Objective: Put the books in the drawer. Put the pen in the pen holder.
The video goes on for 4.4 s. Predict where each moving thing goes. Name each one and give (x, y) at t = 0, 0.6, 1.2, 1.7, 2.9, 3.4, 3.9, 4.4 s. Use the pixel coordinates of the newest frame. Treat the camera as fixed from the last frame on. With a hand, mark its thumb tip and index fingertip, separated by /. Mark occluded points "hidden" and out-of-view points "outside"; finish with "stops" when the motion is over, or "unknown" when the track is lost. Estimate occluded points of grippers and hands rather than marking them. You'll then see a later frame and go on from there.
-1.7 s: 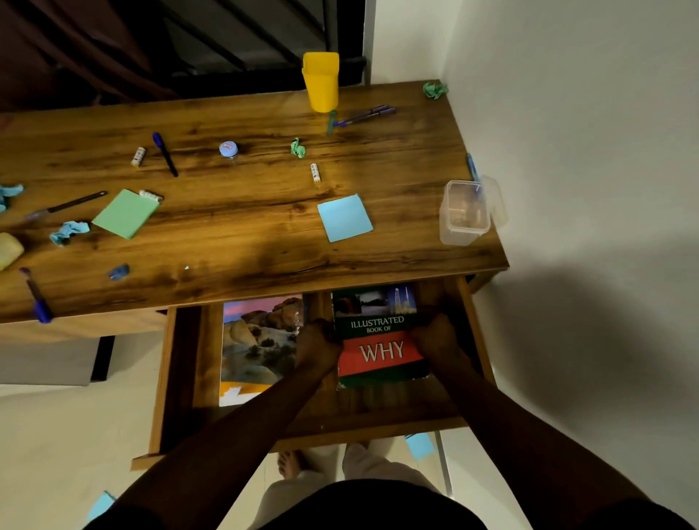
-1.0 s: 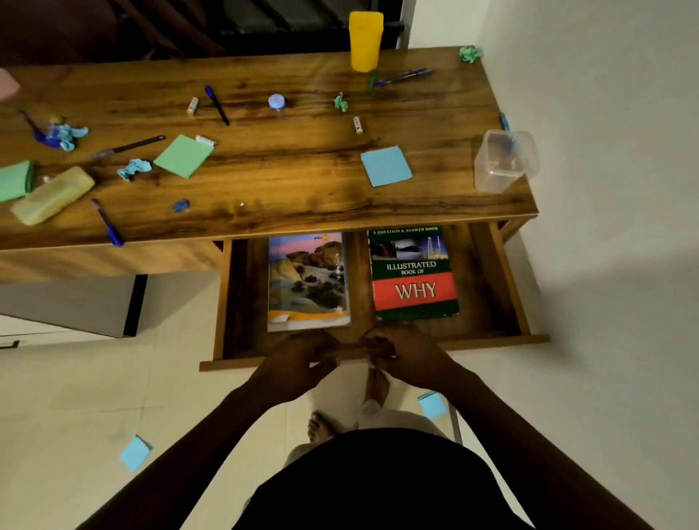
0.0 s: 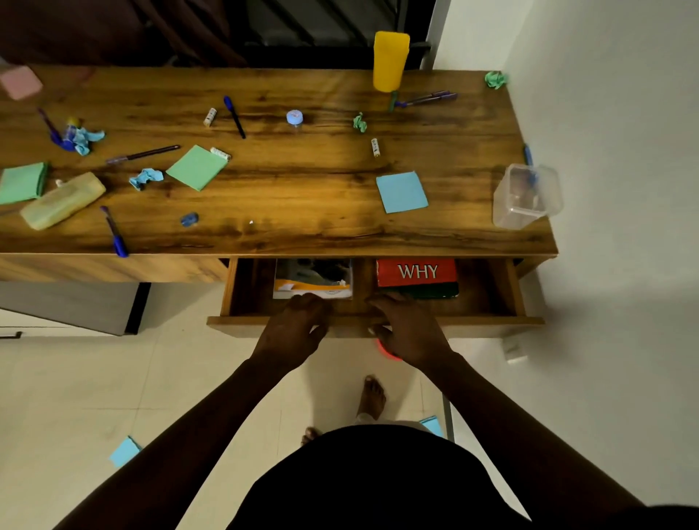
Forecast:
wooden drawer: (371, 297) (377, 273) (376, 263) (376, 257) hidden hidden hidden hidden
yellow pen holder: (390, 60) (390, 60) (390, 60) (390, 60) (390, 60) (391, 58) (356, 54) (307, 134)
left hand: (325, 328)/(329, 311) (328, 275)/(328, 244) (328, 252)/(328, 248) (338, 243)/(326, 232) (356, 47)/(348, 35) (380, 54)/(382, 52) (340, 46)/(341, 39) (287, 129)/(285, 115)
right hand: (370, 330)/(368, 304) (373, 275)/(369, 243) (372, 253)/(367, 242) (359, 242)/(366, 238) (397, 38)/(407, 41) (404, 37)/(400, 43) (370, 40)/(369, 40) (318, 121)/(323, 120)

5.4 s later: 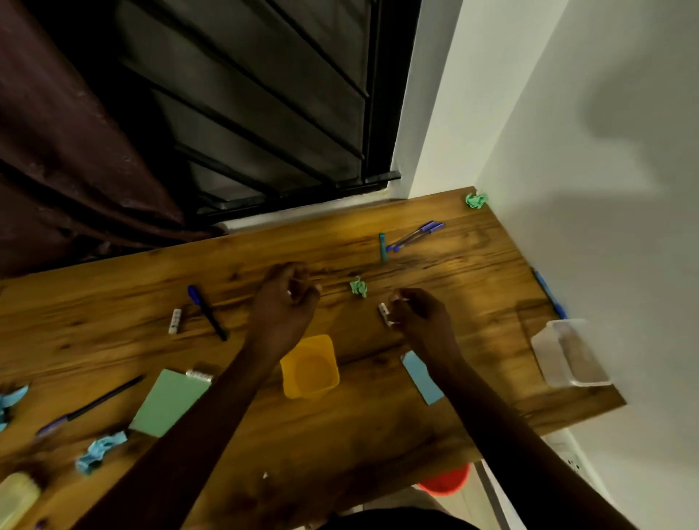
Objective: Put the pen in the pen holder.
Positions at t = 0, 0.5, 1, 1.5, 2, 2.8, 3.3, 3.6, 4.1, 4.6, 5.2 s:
blue-capped clear pen: (413, 234) (413, 234) (422, 228) (418, 214) (310, 283) (285, 343) (288, 355) stops
blue-capped clear pen: (418, 237) (418, 237) (434, 231) (432, 245) (340, 285) (304, 351) (298, 372) (295, 385) stops
light blue pen: (548, 293) (548, 293) (548, 293) (548, 293) (548, 293) (548, 293) (548, 293) (548, 293) hidden hidden (367, 272)
left hand: (318, 285)/(312, 272) (404, 229)/(403, 223) (411, 234)/(410, 228) (414, 224)/(413, 219) (314, 294)/(312, 289) (284, 362)/(274, 339) (361, 329)/(356, 301) (441, 316)/(439, 288) (478, 300)/(477, 278) (478, 296)/(478, 277) (328, 269)/(325, 264)
right hand: (392, 297)/(393, 293) (424, 235)/(422, 245) (427, 229)/(428, 241) (430, 237)/(435, 247) (344, 301)/(344, 290) (299, 358)/(297, 342) (405, 307)/(400, 302) (469, 289)/(471, 285) (540, 293)/(542, 289) (516, 273)/(527, 278) (369, 267)/(363, 258)

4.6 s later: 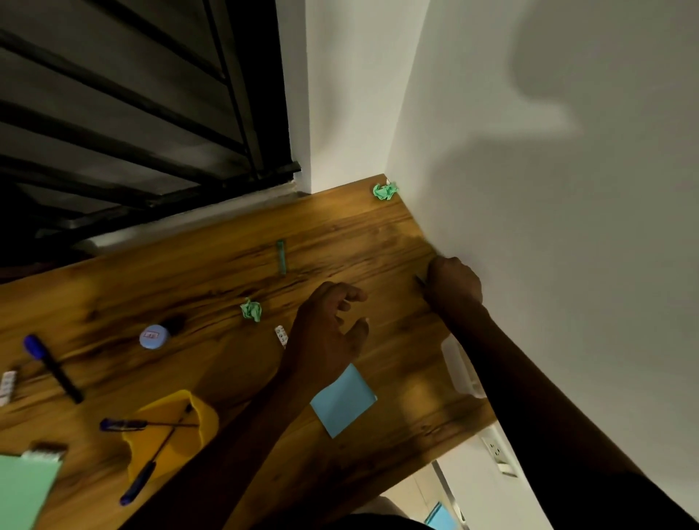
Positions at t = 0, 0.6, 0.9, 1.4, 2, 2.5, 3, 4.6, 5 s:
light blue pen: hidden (240, 304) (166, 341) (132, 411) (166, 427) hidden hidden hidden hidden
dark pen with bright blue cap: (52, 368) (52, 368) (50, 368) (46, 368) (32, 422) (91, 451) (102, 473) hidden hidden
left hand: (367, 319)/(365, 297) (166, 320)/(161, 313) (23, 368)/(35, 365) (61, 403)/(35, 379) (55, 448)/(46, 431) (105, 467)/(103, 461) (87, 488)/(79, 457) outside outside
right hand: (421, 274)/(434, 278) (238, 299)/(228, 289) (153, 343)/(151, 325) (126, 425)/(125, 413) (152, 432)/(143, 418) (143, 436)/(134, 425) (104, 467)/(88, 456) outside outside

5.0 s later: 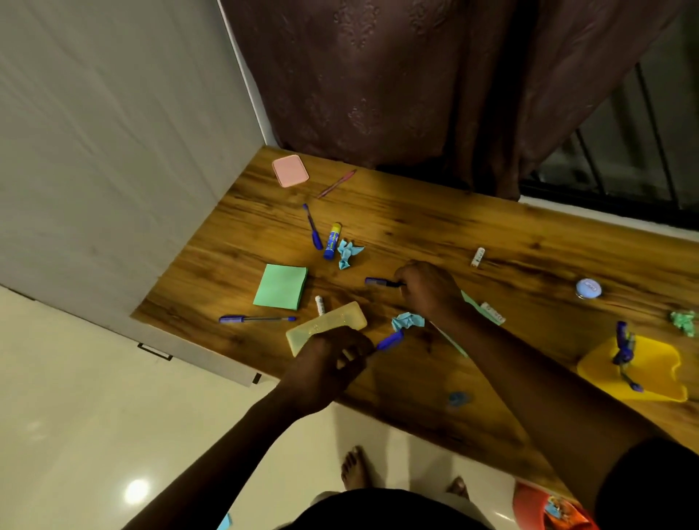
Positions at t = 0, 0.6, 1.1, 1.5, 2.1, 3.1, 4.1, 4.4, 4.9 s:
clear pen with bright blue cap: (375, 349) (580, 324) outside outside hidden hidden hidden hidden hidden
black pen with translucent blue cap: (391, 283) (581, 271) outside (662, 353) hidden hidden hidden hidden hidden
blue-capped ballpoint pen: (258, 319) (258, 319) (258, 319) (258, 319) (258, 319) (258, 319) (254, 327) (238, 317) (258, 270)
clear pen with bright blue cap: (312, 227) (312, 227) (312, 227) (312, 227) (312, 227) (312, 227) (311, 226) (299, 218) (313, 209)
left hand: (365, 361)/(372, 350) (522, 328)/(520, 320) (689, 360)/(693, 348) (674, 377)/(676, 363) (660, 357)/(643, 332) (310, 306)/(307, 291) (239, 314)/(231, 325) (229, 302)/(222, 319) (248, 259)/(249, 255)
right hand: (404, 283)/(396, 277) (582, 280)/(593, 271) outside (672, 369)/(671, 357) (694, 350)/(695, 339) (359, 272)/(358, 269) (309, 223)/(309, 217) (303, 216)/(296, 205) (315, 211)/(313, 201)

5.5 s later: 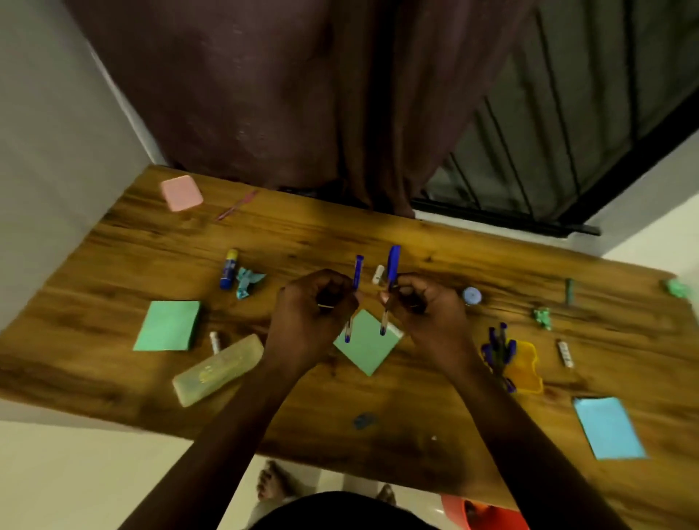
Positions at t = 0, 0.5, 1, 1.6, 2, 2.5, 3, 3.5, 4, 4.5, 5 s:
blue-capped ballpoint pen: (353, 297) (499, 331) (501, 347) hidden hidden hidden hidden hidden hidden hidden hidden
clear pen with bright blue cap: (389, 288) (555, 328) (537, 352) hidden hidden hidden hidden hidden hidden hidden hidden
pink pen: (237, 204) (237, 204) (237, 204) (237, 204) (237, 204) (237, 204) (237, 204) (252, 208) (340, 258) (453, 312) (511, 343)
left hand: (356, 295)/(358, 293) (516, 344)/(522, 333) (522, 372)/(528, 365) (494, 363)/(490, 349) (380, 319)/(380, 313) (247, 254)/(246, 242) (216, 224)/(213, 224) (218, 213)/(225, 216) (317, 237)/(327, 228) (480, 296)/(485, 277) (493, 351)/(498, 333)
right hand: (384, 296)/(383, 290) (548, 338)/(559, 342) (541, 370)/(535, 362) (540, 352)/(536, 342) (436, 313)/(432, 302) (307, 265)/(305, 259) (275, 256)/(271, 251) (279, 248)/(278, 237) (343, 266)/(347, 240) (484, 319)/(481, 320) (565, 361)/(568, 357)

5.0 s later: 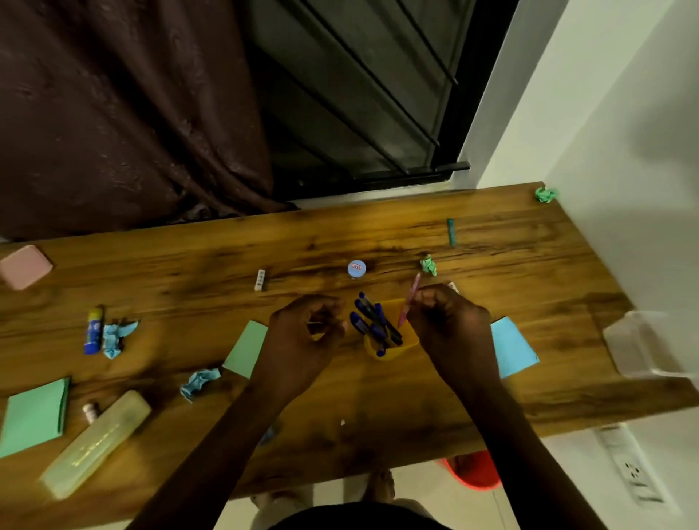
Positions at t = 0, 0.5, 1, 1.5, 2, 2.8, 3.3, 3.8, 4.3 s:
yellow pen holder: (389, 330) (389, 330) (389, 330) (393, 326) (472, 252) (531, 180) (523, 180) stops
pink pen: (408, 299) (388, 322) (530, 162) stops
left hand: (343, 325)/(343, 306) (352, 347)/(350, 323) (368, 362)/(349, 309) (382, 358)/(377, 318) (460, 279)/(456, 245) (530, 197)/(517, 175) (521, 194)/(510, 175) (474, 210)/(459, 188) (354, 279)/(344, 257)
right hand: (412, 309)/(410, 305) (397, 328)/(393, 316) (419, 328)/(414, 307) (401, 353)/(405, 313) (467, 278)/(485, 250) (536, 192)/(539, 181) (531, 188)/(536, 178) (529, 201)/(530, 179) (396, 273)/(392, 248)

